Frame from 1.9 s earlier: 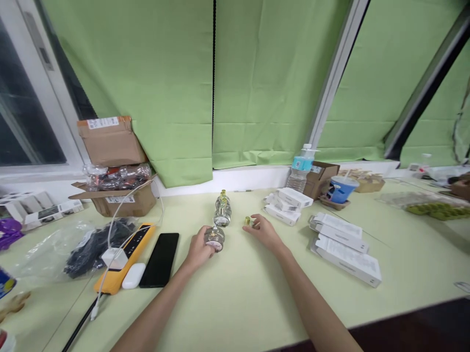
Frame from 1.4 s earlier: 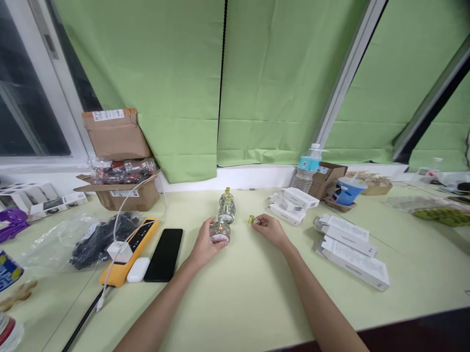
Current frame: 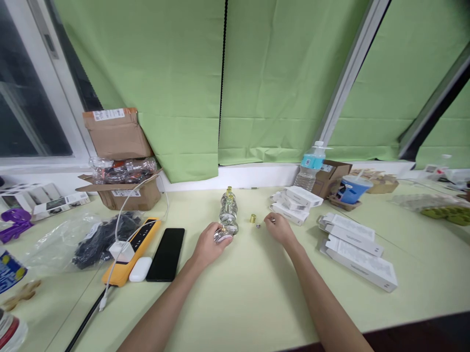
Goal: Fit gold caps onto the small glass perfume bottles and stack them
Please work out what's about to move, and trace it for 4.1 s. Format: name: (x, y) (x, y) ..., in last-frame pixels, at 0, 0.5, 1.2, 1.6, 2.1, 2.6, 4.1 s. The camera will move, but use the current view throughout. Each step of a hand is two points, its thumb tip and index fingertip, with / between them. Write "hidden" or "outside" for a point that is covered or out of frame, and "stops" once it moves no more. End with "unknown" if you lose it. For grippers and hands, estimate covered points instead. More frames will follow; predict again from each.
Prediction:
gold perfume cap: (253, 218) (253, 218) (253, 217) (254, 217) (265, 223) stops
right hand: (269, 222)/(265, 222) (259, 221)/(264, 226) (254, 218)/(257, 219) (250, 220)/(255, 216) (263, 210)/(265, 215) (267, 217)/(267, 221) (229, 228)/(227, 228)

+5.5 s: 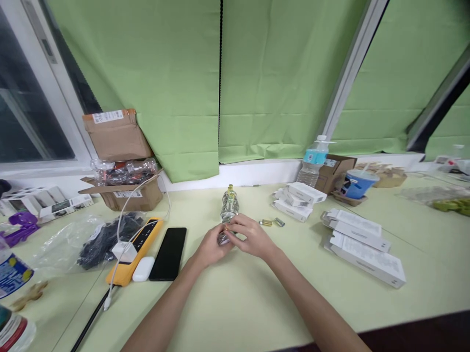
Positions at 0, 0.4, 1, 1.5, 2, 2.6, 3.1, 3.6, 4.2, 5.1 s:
pink-tinted glass perfume bottle: (223, 238) (224, 238) (226, 238) (227, 238) (227, 238) (226, 237) (223, 236) (221, 235) (221, 234) (205, 225)
gold perfume cap: (267, 223) (267, 223) (267, 223) (269, 222) (265, 202) (236, 224) (227, 228) (226, 228) (225, 224) (205, 214)
small silver spray nozzle: (260, 223) (260, 223) (260, 223) (260, 223) (260, 223) (260, 223) (260, 223) (260, 223) (260, 223) (245, 215)
left hand: (236, 243)/(235, 233) (236, 241)/(235, 232) (237, 242)/(236, 235) (236, 242)/(235, 236) (235, 241)/(235, 236) (232, 241)/(232, 236) (226, 239)/(225, 237) (225, 236)/(224, 237) (229, 235)/(224, 235) (234, 234)/(232, 215)
right hand: (229, 233)/(227, 235) (228, 229)/(228, 236) (230, 228)/(230, 235) (267, 222)/(268, 221) (268, 206)/(264, 202) (239, 220)/(239, 222) (229, 229)/(227, 229) (227, 230)/(221, 224) (230, 226)/(224, 216) (258, 222)/(257, 224)

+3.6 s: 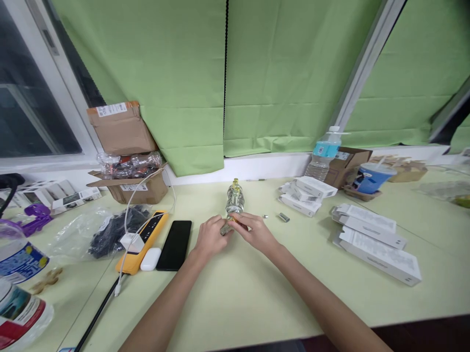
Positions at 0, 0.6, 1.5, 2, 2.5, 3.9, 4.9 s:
pink-tinted glass perfume bottle: (226, 229) (226, 228) (210, 218) stops
gold perfume cap: (231, 221) (230, 218) (210, 207) stops
small silver spray nozzle: (266, 216) (266, 216) (251, 209) (243, 205) (238, 210) (237, 212) hidden
left hand: (230, 230)/(229, 230) (234, 229)/(229, 229) (239, 228)/(238, 209) (237, 229)/(237, 214) stops
right hand: (233, 224)/(227, 218) (236, 220)/(229, 210) (264, 216)/(262, 218) (246, 208)/(243, 204) (240, 214)/(237, 209) (240, 215)/(236, 212) (274, 212)/(279, 208)

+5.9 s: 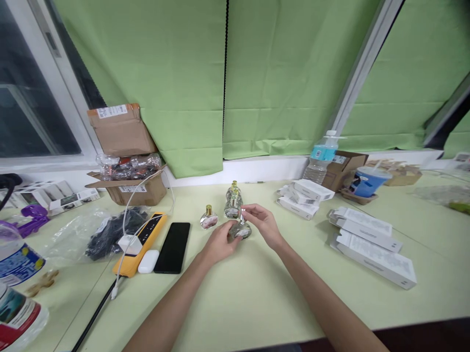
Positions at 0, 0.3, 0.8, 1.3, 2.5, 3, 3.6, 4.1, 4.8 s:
pink-tinted glass perfume bottle: (209, 221) (209, 221) (209, 221) (211, 220) (236, 222) (236, 222) (237, 225) (232, 227) (232, 228)
clear glass perfume bottle: (240, 231) (239, 230) (233, 225) (234, 218) (234, 213) (234, 213) (235, 217) (232, 218) (231, 220)
gold perfume cap: (209, 210) (209, 210) (209, 210) (208, 209) (237, 211) (237, 211) (238, 215) (233, 221) (233, 219)
silver perfume cap: (242, 213) (239, 216) (235, 215) (234, 206) hidden (235, 209) (236, 212) (233, 216) (233, 211)
left hand: (242, 237)/(242, 226) (241, 237)/(240, 224) (233, 231)/(235, 219) (219, 219)/(212, 205) (211, 196)/(213, 192) (208, 184)/(222, 181) (229, 183)/(232, 183) (225, 183)/(226, 183) (212, 185)/(220, 184)
right hand: (245, 213)/(243, 209) (241, 219)/(241, 217) (235, 230)/(233, 213) (238, 219)/(235, 204) (266, 202)/(257, 199) (256, 185)/(243, 184) unknown

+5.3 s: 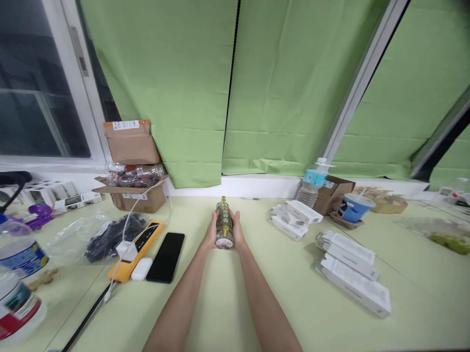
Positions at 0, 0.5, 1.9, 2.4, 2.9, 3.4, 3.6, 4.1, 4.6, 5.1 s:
pink-tinted glass perfume bottle: (225, 242) (225, 243) (223, 234) (223, 229) (223, 224) (223, 219) (223, 217) stops
clear glass perfume bottle: (225, 233) hidden hidden hidden hidden hidden hidden hidden hidden (224, 208)
gold perfume cap: (225, 232) (226, 230) (224, 223) (225, 219) (224, 214) (224, 210) (224, 209) stops
row of capped glass perfume bottles: (224, 215) (222, 200) stops
left hand: (214, 212)/(223, 210) (216, 250)/(217, 242) (218, 241)/(213, 227) (219, 236)/(216, 228) (220, 231)/(217, 222) (221, 223)/(218, 216) (222, 221)/(218, 214) (221, 219)/(218, 212) (221, 218)/(217, 210) (221, 220)/(218, 207)

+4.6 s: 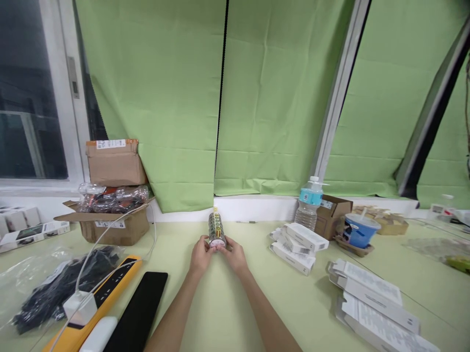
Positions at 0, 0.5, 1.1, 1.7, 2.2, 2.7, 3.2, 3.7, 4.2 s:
pink-tinted glass perfume bottle: (217, 243) (218, 243) (217, 246) (216, 252) (212, 258) (202, 257) (204, 257) (206, 259) (210, 262)
clear glass perfume bottle: hidden (219, 235) (220, 239) (223, 249) (225, 257) (222, 255) (224, 258) (225, 258) hidden
gold perfume cap: (218, 233) (219, 232) (218, 235) (217, 241) (215, 248) (204, 245) (204, 246) (207, 248) (213, 251)
left hand: (214, 249)/(211, 239) (215, 251)/(211, 235) (214, 253)/(212, 237) (214, 258)/(215, 244) (218, 262)/(212, 252) (211, 261)/(204, 250) (213, 266)/(211, 252) (216, 269)/(212, 253) (220, 274)/(215, 251)
right hand: (219, 247)/(220, 238) (220, 250)/(222, 234) (218, 250)/(222, 234) (216, 257)/(222, 242) (214, 265)/(222, 250) (221, 264)/(222, 255) (218, 268)/(220, 258) (219, 259)/(220, 254) unknown

